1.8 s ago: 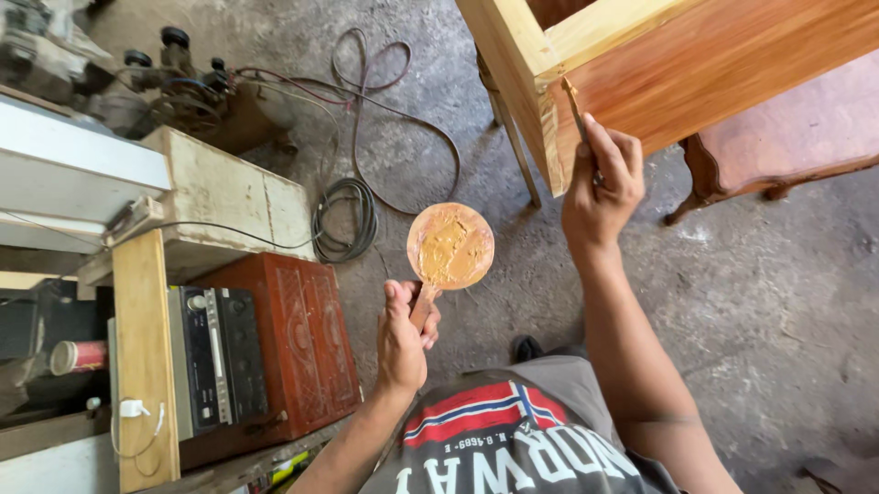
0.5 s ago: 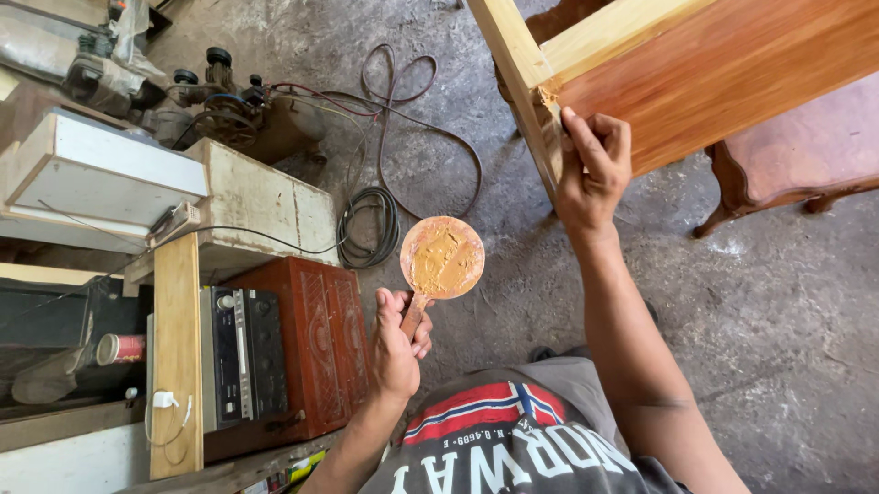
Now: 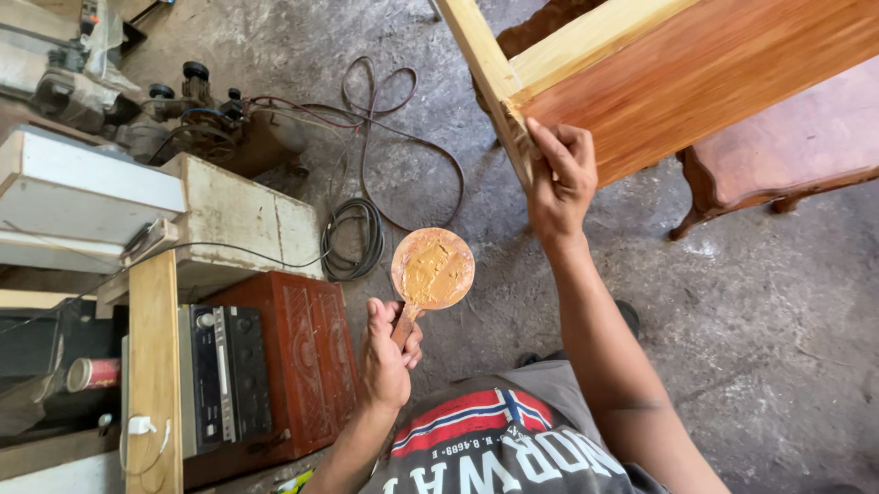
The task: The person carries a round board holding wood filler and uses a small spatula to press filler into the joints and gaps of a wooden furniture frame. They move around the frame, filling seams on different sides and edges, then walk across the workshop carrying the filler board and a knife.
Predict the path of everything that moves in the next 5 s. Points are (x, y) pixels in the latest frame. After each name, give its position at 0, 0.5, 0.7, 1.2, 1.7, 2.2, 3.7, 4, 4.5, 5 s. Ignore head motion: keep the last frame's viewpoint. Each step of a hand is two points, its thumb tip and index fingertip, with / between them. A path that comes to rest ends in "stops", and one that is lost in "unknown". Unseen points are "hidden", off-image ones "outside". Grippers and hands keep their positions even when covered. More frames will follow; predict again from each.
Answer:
round paddle board with wood filler: (433, 272) (427, 264) (425, 264) (412, 269) (421, 271) (424, 288) outside outside outside outside
small dark-handled putty knife: (527, 132) (540, 133) (539, 124) (553, 124) (539, 119) (644, 205) outside outside outside outside
left hand: (365, 304)/(412, 319) (359, 297)/(411, 312) (358, 296)/(410, 311) (347, 303)/(400, 315) (354, 303)/(404, 316) (376, 322)/(415, 333) outside outside outside outside
right hand: (544, 148)/(543, 119) (548, 155)/(548, 129) (547, 147)/(548, 120) (559, 135)/(557, 114) (553, 137)/(548, 113) (649, 226)/(644, 208) outside outside outside outside

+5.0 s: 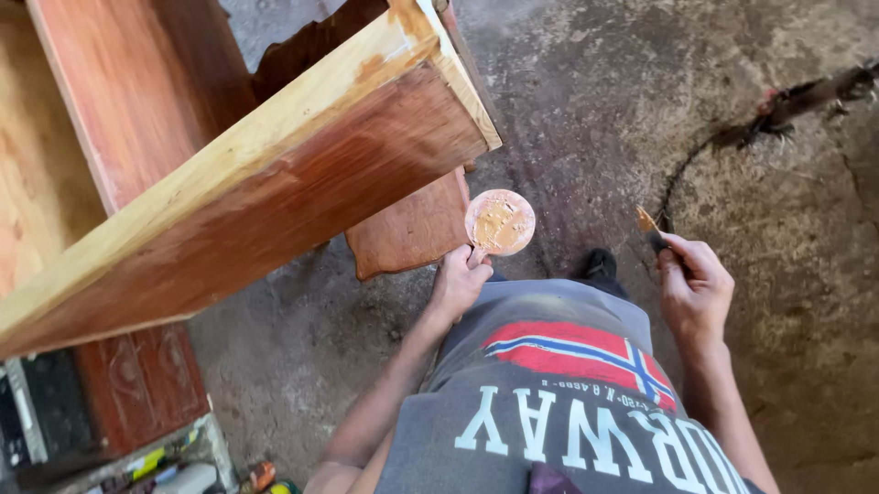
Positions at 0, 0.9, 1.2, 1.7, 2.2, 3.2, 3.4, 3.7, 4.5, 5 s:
round paddle board with wood filler: (499, 225) (242, 40) (264, 52) (281, 49) (279, 41) (299, 48) (303, 56) (300, 62) (284, 52) (287, 40)
small dark-handled putty knife: (657, 239) (482, 188) (450, 178) (463, 144) (456, 168) (501, 173) (500, 166) (500, 166) (491, 178) (481, 155)
left hand: (485, 267)/(482, 265) (236, 104)/(210, 103) (244, 110)/(213, 103) (255, 107)/(223, 99) (253, 108)/(219, 96) (268, 103)/(237, 99) (268, 109)/(239, 103) (267, 111)/(237, 104) (257, 106)/(224, 101) (256, 102)/(224, 96)
right hand: (665, 252)/(662, 237) (481, 200)/(484, 186) (459, 167)/(461, 147) (458, 157)/(470, 138) (461, 165)/(463, 143) (495, 181)/(497, 158) (495, 175)/(496, 144) (497, 175)/(496, 143) (489, 184)/(496, 164) (477, 168)/(487, 147)

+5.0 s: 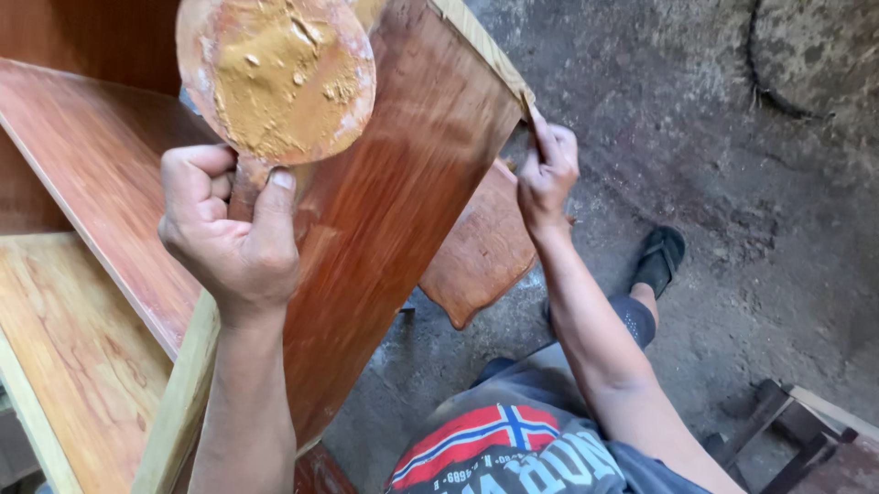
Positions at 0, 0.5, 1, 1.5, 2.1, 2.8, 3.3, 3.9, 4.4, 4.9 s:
round paddle board with wood filler: (276, 80) (276, 82) (278, 84) (279, 85) (286, 82) (279, 67) (277, 68) (257, 68) (200, 13) (213, 12)
small dark-handled putty knife: (533, 123) (522, 115) (528, 117) (527, 119) (529, 114) (514, 139) (493, 156) (484, 121) outside (443, 29)
left hand: (277, 168)/(243, 177) (273, 169)/(236, 176) (276, 170)/(240, 175) (278, 169)/(237, 169) (282, 159)/(246, 169) (276, 154)/(243, 166) (273, 155)/(241, 168) (267, 148)/(237, 164) (249, 109)/(235, 130) (260, 114)/(243, 137)
right hand: (535, 141)/(535, 110) (521, 124)/(517, 97) (532, 134)/(525, 106) (530, 140)/(524, 111) (533, 128)/(526, 101) (515, 144)/(523, 115) (501, 139)/(503, 112) (493, 138)/(493, 106) (410, 48)/outside (462, 58)/(442, 7)

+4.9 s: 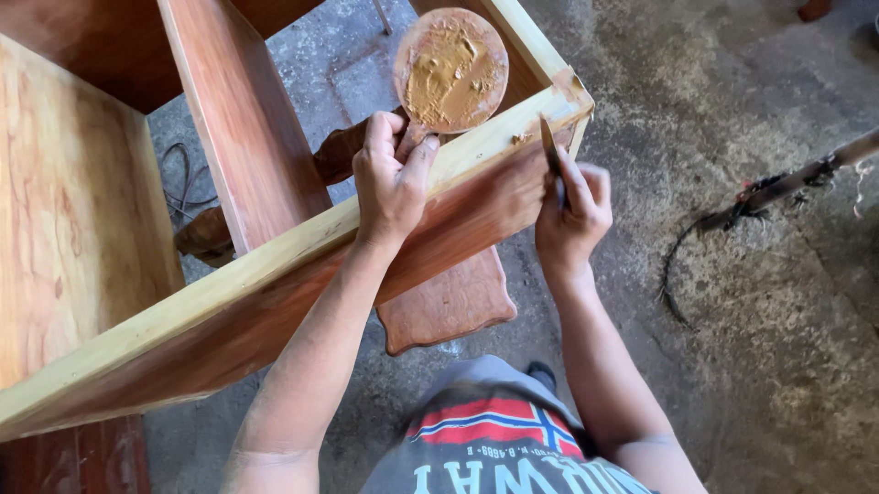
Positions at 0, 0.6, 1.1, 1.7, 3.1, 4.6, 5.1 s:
round paddle board with wood filler: (450, 73) (459, 72) (467, 76) (478, 122) (467, 137) (474, 139) (478, 144)
small dark-handled putty knife: (554, 159) (571, 168) (551, 171) (556, 261) (548, 239) (506, 248) (511, 230)
left hand: (429, 137)/(407, 142) (435, 132)/(413, 137) (443, 136)/(423, 136) (440, 170)/(421, 164) (430, 180)/(411, 172) (438, 175)/(418, 171) (440, 179)/(422, 171)
right hand: (550, 179)/(564, 150) (600, 197)/(581, 166) (563, 183)/(566, 164) (560, 278)/(564, 260) (545, 251)/(553, 231) (515, 242)/(524, 226) (515, 227)/(528, 210)

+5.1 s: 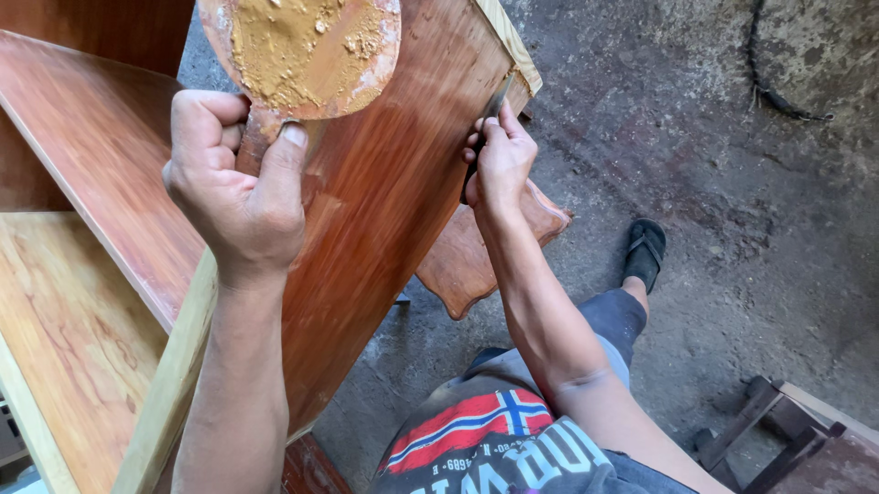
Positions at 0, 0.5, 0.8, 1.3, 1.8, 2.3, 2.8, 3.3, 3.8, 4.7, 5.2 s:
round paddle board with wood filler: (299, 47) (302, 38) (305, 41) (301, 36) (306, 32) (315, 24) (320, 30) (319, 23) (323, 26) (321, 25) (321, 19)
small dark-handled putty knife: (486, 126) (527, 101) (512, 77) (514, 78) (516, 77) (514, 132) (484, 109) (513, 93) (529, 95) (508, 88) (526, 111)
left hand: (288, 126)/(249, 129) (290, 124)/(254, 129) (288, 125)/(255, 134) (287, 124)/(255, 132) (290, 118)/(258, 127) (295, 112)/(264, 124) (299, 113)/(265, 126) (300, 109)/(267, 118) (300, 111)/(268, 122) (299, 111)/(265, 114) (300, 109)/(265, 114)
right hand: (488, 121)/(495, 90) (529, 128)/(529, 96) (512, 98)/(513, 69) (518, 103)/(515, 74) (519, 100)/(519, 69) (517, 134)/(522, 105) (488, 92)/(484, 62) (513, 105)/(514, 94) (532, 96)/(530, 96) (505, 103)/(515, 73) (522, 120)/(531, 88)

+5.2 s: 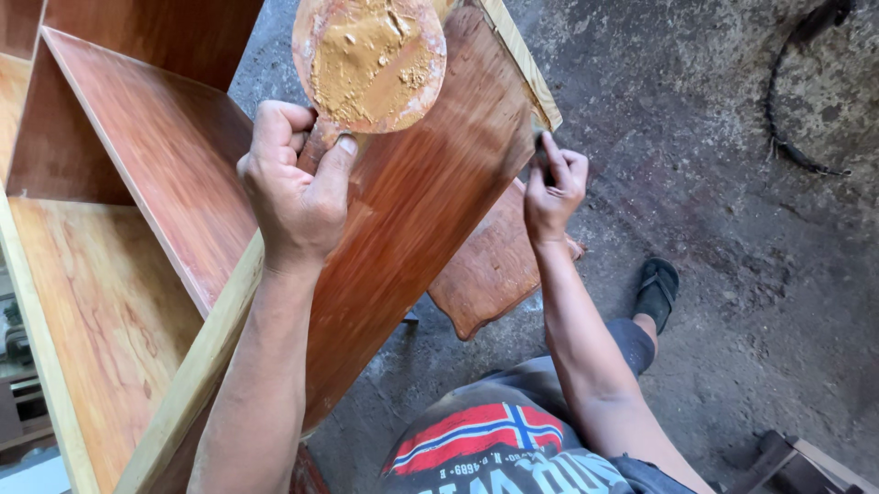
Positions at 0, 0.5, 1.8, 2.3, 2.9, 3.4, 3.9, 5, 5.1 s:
round paddle board with wood filler: (369, 62) (370, 70) (365, 77) (367, 73) (375, 68) (317, 79) outside outside outside
small dark-handled putty knife: (541, 148) (541, 133) (549, 148) (561, 174) (490, 141) (828, 244) outside outside outside
left hand: (343, 133)/(314, 135) (343, 134)/(315, 143) (339, 138)/(312, 146) (341, 134)/(315, 143) (345, 134)/(317, 140) (318, 161)/(293, 161) (782, 22)/(757, 18) outside outside
right hand: (537, 156)/(547, 128) (537, 132)/(542, 108) (543, 143)/(553, 119) (548, 174)/(572, 154) (495, 157)/(504, 122) (825, 268)/(825, 248) outside outside outside

